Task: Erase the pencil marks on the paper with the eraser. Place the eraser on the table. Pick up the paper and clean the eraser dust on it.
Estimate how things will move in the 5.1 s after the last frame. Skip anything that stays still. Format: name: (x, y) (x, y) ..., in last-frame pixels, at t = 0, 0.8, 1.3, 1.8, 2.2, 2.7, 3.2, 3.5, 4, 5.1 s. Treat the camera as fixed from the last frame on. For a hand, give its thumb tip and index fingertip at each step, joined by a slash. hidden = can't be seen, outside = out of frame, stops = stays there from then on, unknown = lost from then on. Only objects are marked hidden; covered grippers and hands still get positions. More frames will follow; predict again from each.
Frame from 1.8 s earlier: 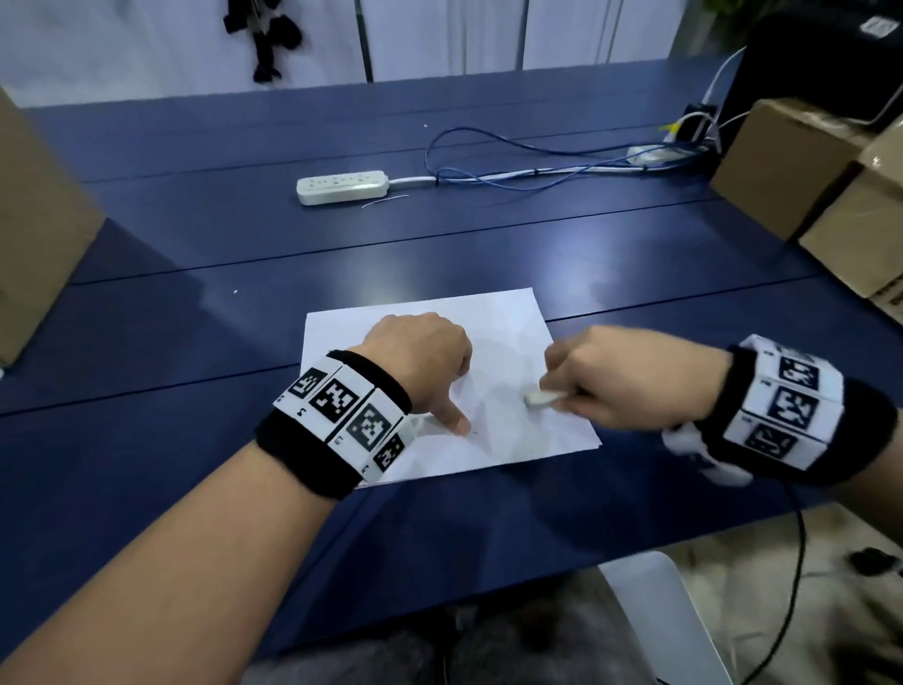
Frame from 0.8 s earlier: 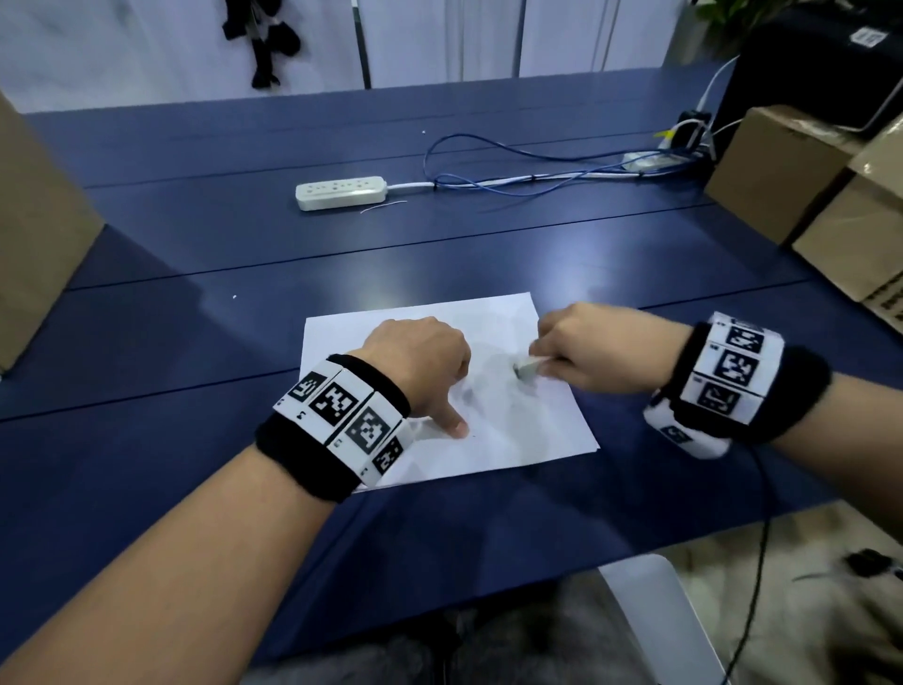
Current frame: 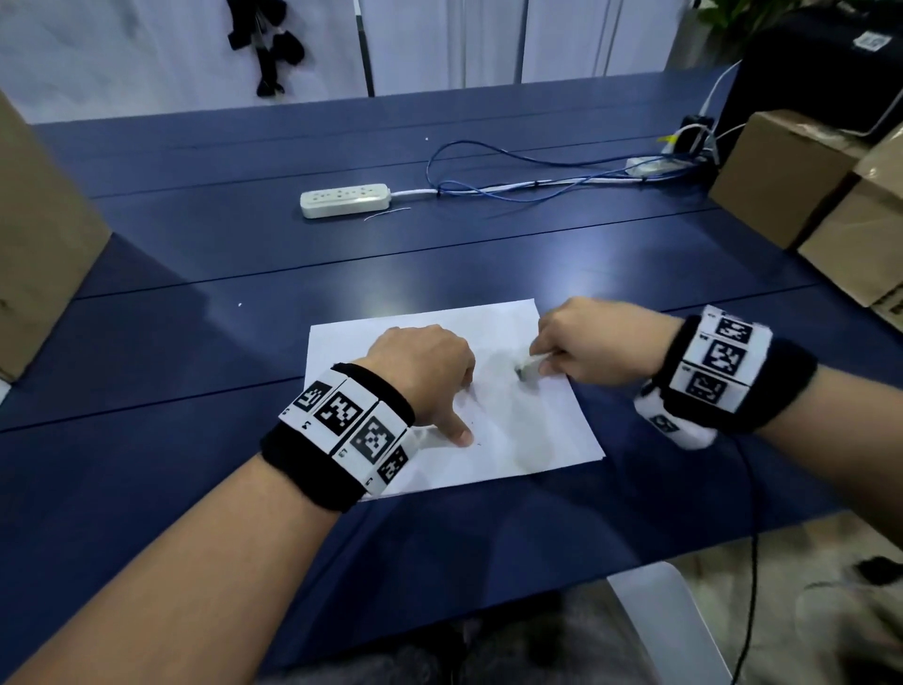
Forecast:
small white eraser: (532, 367) (526, 358) (533, 386) (551, 433) (549, 444) (613, 326) (581, 342) hidden hidden (636, 339)
white sheet of paper: (460, 397) (460, 397) (460, 397) (460, 397) (460, 397) (460, 397) (460, 397) (438, 393) (438, 395) outside
left hand: (473, 440)/(457, 390) (475, 442)/(461, 389) (473, 440)/(457, 388) (474, 440)/(454, 390) (474, 440)/(458, 389) (470, 396)/(453, 349) (326, 364)/(271, 373) (376, 397)/(326, 390) (363, 394)/(312, 391) outside
right hand: (544, 377)/(555, 380) (533, 375)/(560, 371) (542, 397)/(556, 395) (561, 431)/(567, 432) (565, 446)/(554, 443) (632, 343)/(628, 340) (575, 331)/(601, 345) (504, 332)/(523, 330) (519, 350)/(524, 340) outside

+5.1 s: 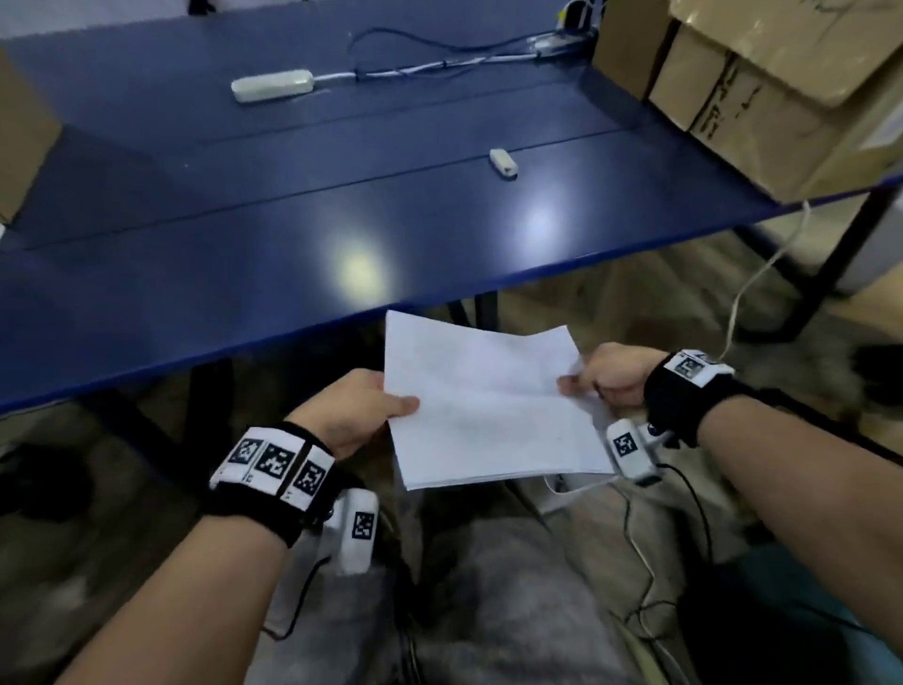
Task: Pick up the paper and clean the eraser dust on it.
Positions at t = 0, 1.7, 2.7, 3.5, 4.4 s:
white sheet of paper: (492, 405) (509, 410) (515, 379) (519, 401) (518, 400)
left hand: (415, 407)/(423, 399) (492, 405)/(486, 410) (482, 389)/(473, 388) (471, 401)/(466, 397) (467, 400)/(462, 398)
right hand: (561, 392)/(572, 393) (501, 378)/(488, 370) (528, 382)/(501, 385) (578, 406)/(584, 401) (560, 414)/(568, 440)

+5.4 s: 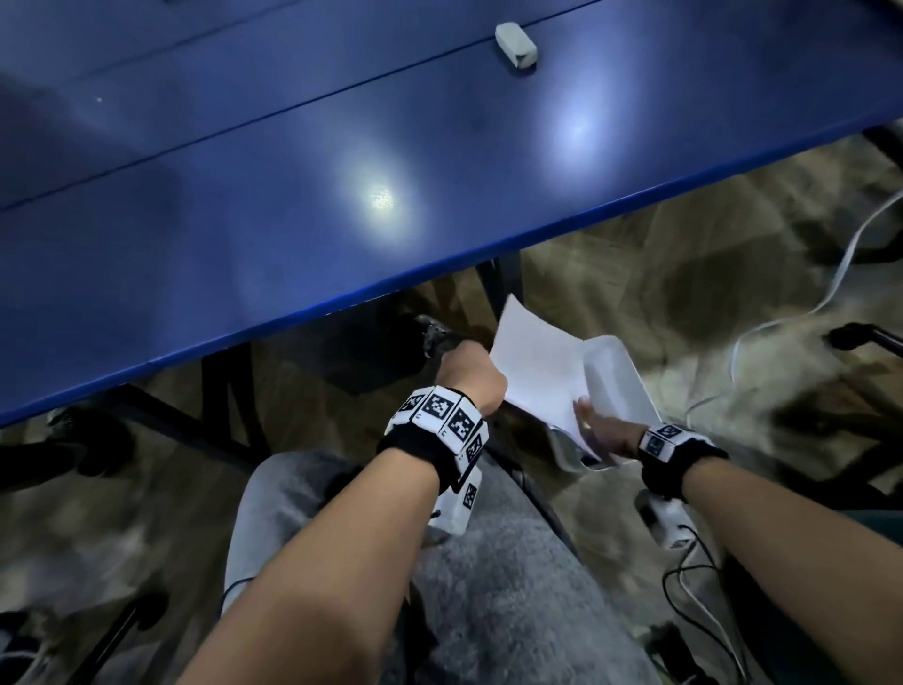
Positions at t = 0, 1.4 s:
white sheet of paper: (542, 371) (258, 296)
left hand: (483, 373)/(482, 368) (53, 348)/(57, 375)
right hand: (582, 389)/(588, 395) (463, 217)/(480, 232)

